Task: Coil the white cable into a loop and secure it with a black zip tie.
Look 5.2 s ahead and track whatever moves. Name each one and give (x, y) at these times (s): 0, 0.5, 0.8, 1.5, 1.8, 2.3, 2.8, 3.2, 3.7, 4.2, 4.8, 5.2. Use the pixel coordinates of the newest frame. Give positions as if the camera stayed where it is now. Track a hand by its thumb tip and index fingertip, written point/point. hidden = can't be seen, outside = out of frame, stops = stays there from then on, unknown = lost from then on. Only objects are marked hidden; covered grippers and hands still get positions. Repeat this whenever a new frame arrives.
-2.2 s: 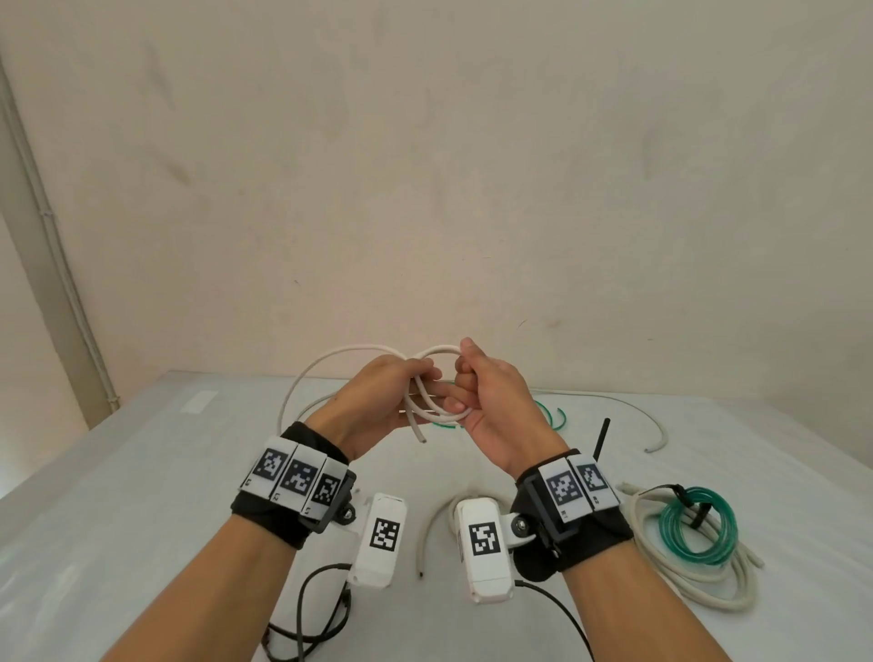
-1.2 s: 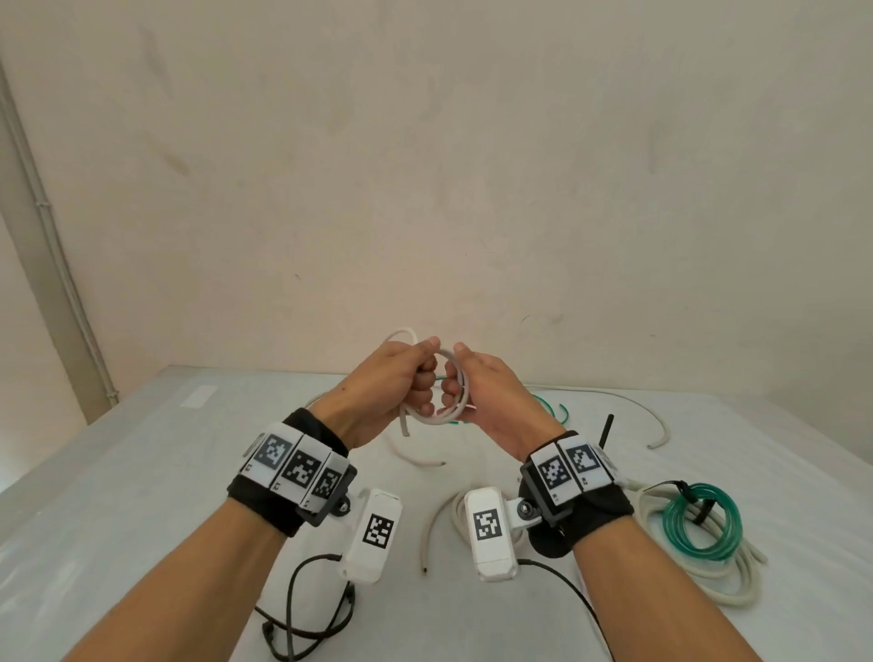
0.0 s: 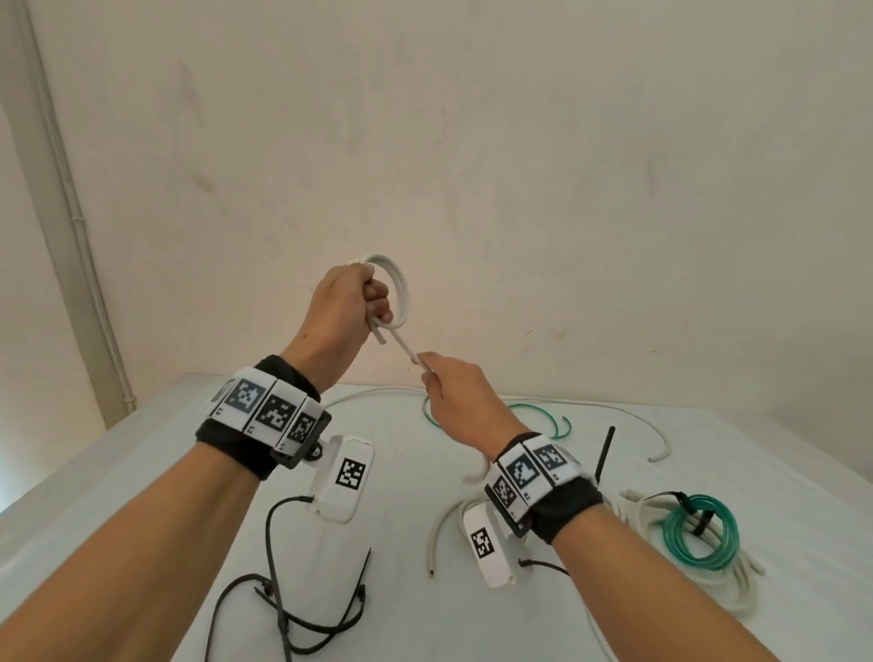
white cable: (387, 298) (410, 340) (426, 360) (432, 387) (429, 377) (449, 382) (475, 360) (466, 359) (448, 369) (444, 378) (412, 427) (421, 444)
black zip tie: (340, 625) (340, 625) (340, 625) (340, 625) (340, 625) (340, 625) (340, 625) (340, 625) (340, 625) (340, 625) (336, 634) (354, 541)
left hand: (367, 277)/(360, 280) (403, 325)/(396, 346) (426, 345)/(433, 385) (434, 339)/(420, 361) (426, 329)/(416, 349) (454, 332)/(443, 355) (476, 415)/(491, 378) (469, 334)/(476, 370) (452, 328)/(440, 388) (443, 350)/(439, 409) (384, 561)/(344, 562) (382, 488)/(369, 497)
right hand: (428, 373)/(415, 362) (431, 365)/(419, 364) (441, 322)/(428, 334) (455, 312)/(444, 339) (452, 328)/(424, 352) (463, 314)/(458, 353) (512, 320)/(492, 354) (498, 334)/(478, 357) (483, 331)/(466, 361) (472, 330)/(465, 366) (402, 366)/(421, 397) (404, 379)/(427, 412)

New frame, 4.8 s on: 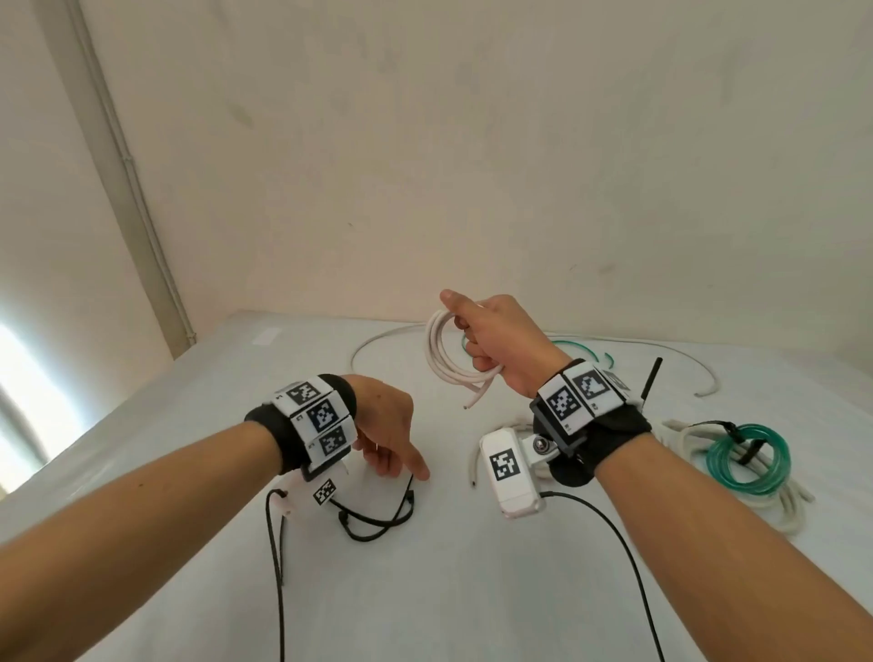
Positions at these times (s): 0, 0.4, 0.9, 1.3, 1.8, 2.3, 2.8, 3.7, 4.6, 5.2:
white cable: (456, 351) (465, 366) (481, 359) (475, 352) (472, 350) (470, 347) (470, 348) (477, 353) (491, 363) (484, 368)
black zip tie: (393, 521) (407, 444) (442, 324) (477, 305) (467, 288) (466, 293) (459, 303) (463, 314) (482, 312) (484, 319)
left hand: (430, 472)/(394, 473) (427, 409)/(415, 417) (440, 299)/(432, 309) (467, 290)/(462, 299) (454, 290)/(447, 296) (461, 284)/(473, 301) (461, 290)/(453, 308) (467, 294)/(462, 312) (472, 313)/(484, 322) (469, 298)/(475, 298)
right hand: (445, 292)/(464, 321) (447, 304)/(471, 336) (482, 292)/(490, 334) (484, 273)/(482, 328) (500, 274)/(491, 318) (488, 283)/(472, 300) (485, 280)/(467, 293) (488, 286)/(472, 297) (490, 295)/(477, 313) (490, 299)/(469, 313)

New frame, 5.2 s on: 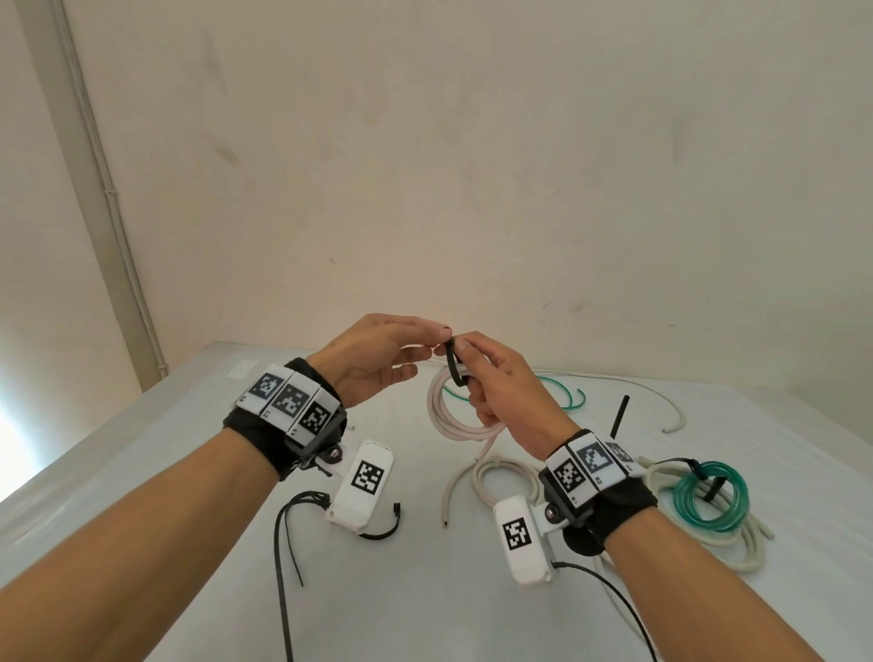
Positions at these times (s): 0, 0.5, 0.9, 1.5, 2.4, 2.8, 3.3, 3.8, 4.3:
white cable: (457, 405) (444, 415) (447, 408) (454, 416) (458, 421) (449, 426) (480, 401) (477, 414) (512, 481)
black zip tie: (453, 363) (433, 342) (437, 328) (459, 343) (451, 345) (442, 345) (477, 334) (483, 357) (507, 428)
left hand: (444, 337)/(449, 337) (422, 307)/(425, 309) (428, 280)/(430, 284) (466, 360)/(466, 352) (460, 348)/(466, 355) (447, 338)/(452, 345) (471, 336)/(479, 364) (448, 407)/(466, 406) (463, 437)/(462, 456)
right hand: (463, 339)/(443, 352) (437, 348)/(432, 382) (441, 340)/(423, 367) (476, 338)/(457, 370) (478, 337)/(450, 374) (442, 363)/(429, 383) (472, 341)/(471, 358) (493, 386)/(476, 379) (532, 448)/(524, 442)

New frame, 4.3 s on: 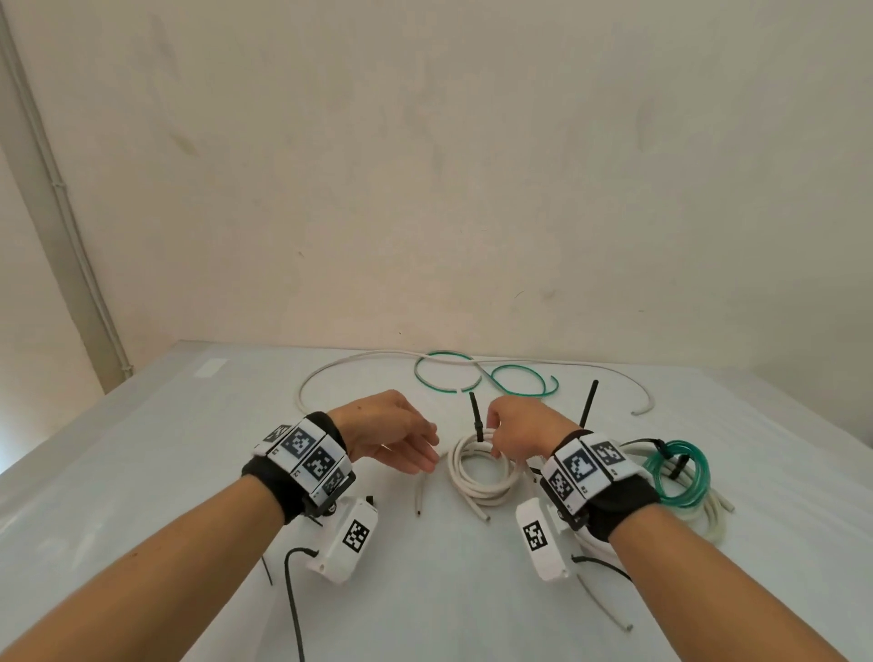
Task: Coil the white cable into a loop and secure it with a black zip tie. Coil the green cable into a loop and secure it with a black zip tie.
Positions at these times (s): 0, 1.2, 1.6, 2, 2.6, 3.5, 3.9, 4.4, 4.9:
white cable: (482, 468) (457, 461) stops
green cable: (486, 375) (474, 368) (442, 371) (431, 296) (402, 317) (429, 365) (402, 372) (415, 360) (403, 375)
left hand: (434, 428)/(434, 447) (439, 355)/(449, 362) (446, 365)/(456, 339) (370, 293)/(382, 288) (399, 336)/(406, 343) (426, 343)/(435, 358) (406, 330)/(416, 359) (406, 321)/(412, 333) (404, 335)/(405, 351)
right hand: (504, 435)/(496, 430) (500, 393)/(502, 388) (463, 351)/(446, 347) (490, 319)/(494, 338) (442, 301)/(439, 332) (429, 325)/(429, 325) (441, 316)/(444, 349) (450, 319)/(441, 343) (449, 338)/(445, 355)

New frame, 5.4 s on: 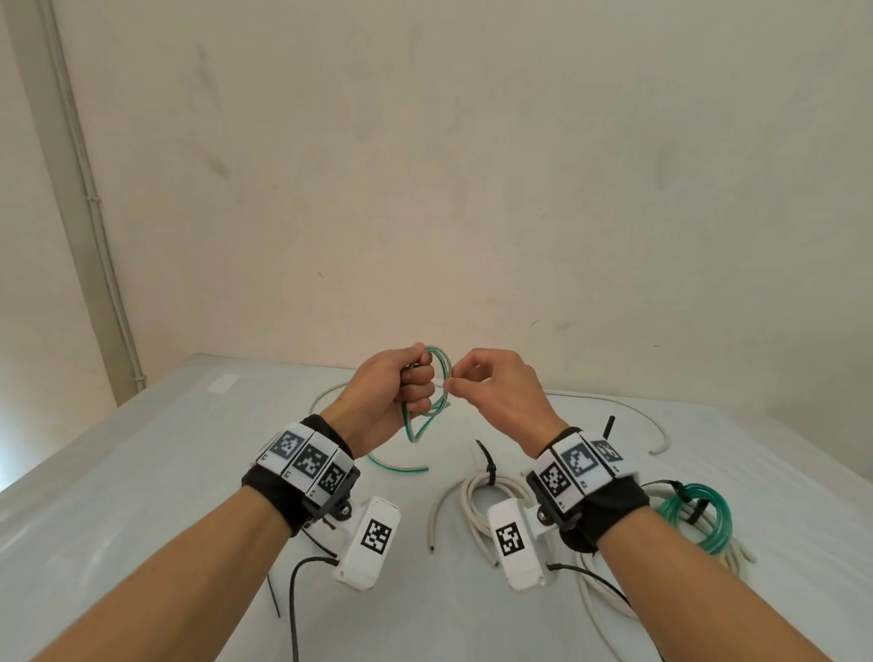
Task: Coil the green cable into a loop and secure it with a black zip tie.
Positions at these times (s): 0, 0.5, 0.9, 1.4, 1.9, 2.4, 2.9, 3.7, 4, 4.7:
green cable: (428, 389) (422, 372) (412, 358) (414, 353) (400, 356) (435, 369) (431, 391) (419, 333) (408, 345) (395, 359)
left hand: (422, 348)/(422, 363) (404, 341)/(392, 353) (389, 329)/(379, 336) (398, 310)/(411, 321) (387, 311)/(389, 317) (430, 339)/(435, 352) (433, 393)/(447, 414) (422, 316)/(437, 308) (406, 310)/(422, 310) (393, 319)/(399, 328)
right hand: (447, 384)/(452, 383) (442, 372)/(443, 362) (441, 376)/(425, 357) (425, 404)/(408, 389) (431, 385)/(417, 391) (442, 369)/(467, 344) (475, 323)/(444, 347) (457, 356)/(438, 367) (429, 371)/(420, 398) (418, 411)/(410, 428)

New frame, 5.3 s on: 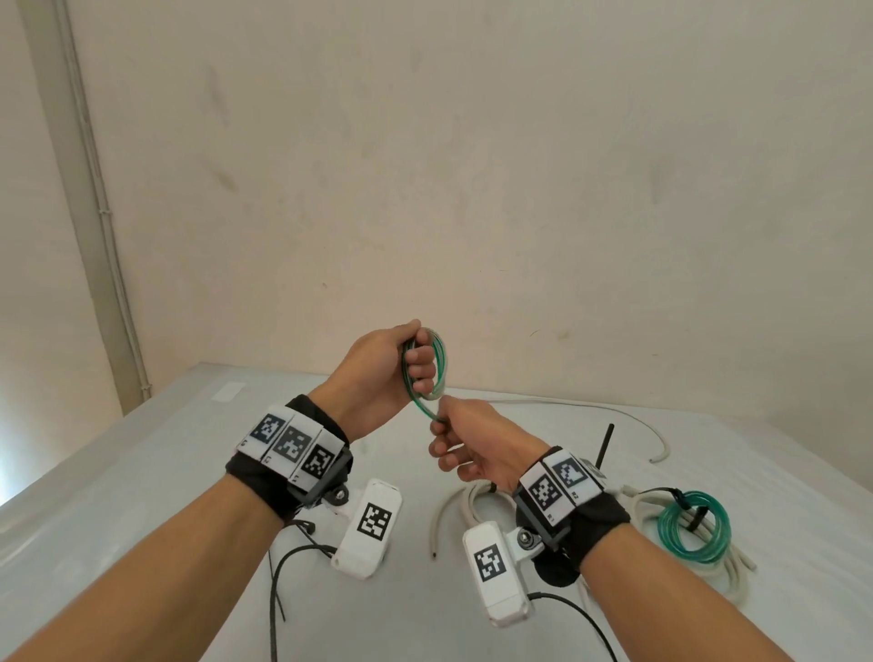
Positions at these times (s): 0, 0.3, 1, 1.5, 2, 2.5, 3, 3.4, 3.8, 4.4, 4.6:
green cable: (424, 369) (432, 384) (433, 415) (427, 428) (403, 398) (407, 394) (408, 425) (414, 431) (422, 412) (370, 419) (343, 418)
left hand: (419, 325)/(421, 342) (421, 350)/(415, 366) (423, 371)/(434, 412) (430, 366)/(440, 409) (403, 354)/(401, 365) (403, 360)/(383, 368) (423, 376)/(396, 390) (417, 364)/(419, 402) (404, 360)/(400, 381) (369, 381)/(356, 377) (327, 379)/(312, 373)
right hand: (442, 419)/(438, 429) (482, 394)/(467, 396) (470, 347)/(440, 370) (414, 381)/(427, 381) (404, 426)/(410, 428) (399, 442)/(423, 446) (429, 382)/(435, 375) (435, 399)/(413, 396) (440, 384)/(433, 383) (410, 413)/(398, 437) (372, 522)/(382, 531)

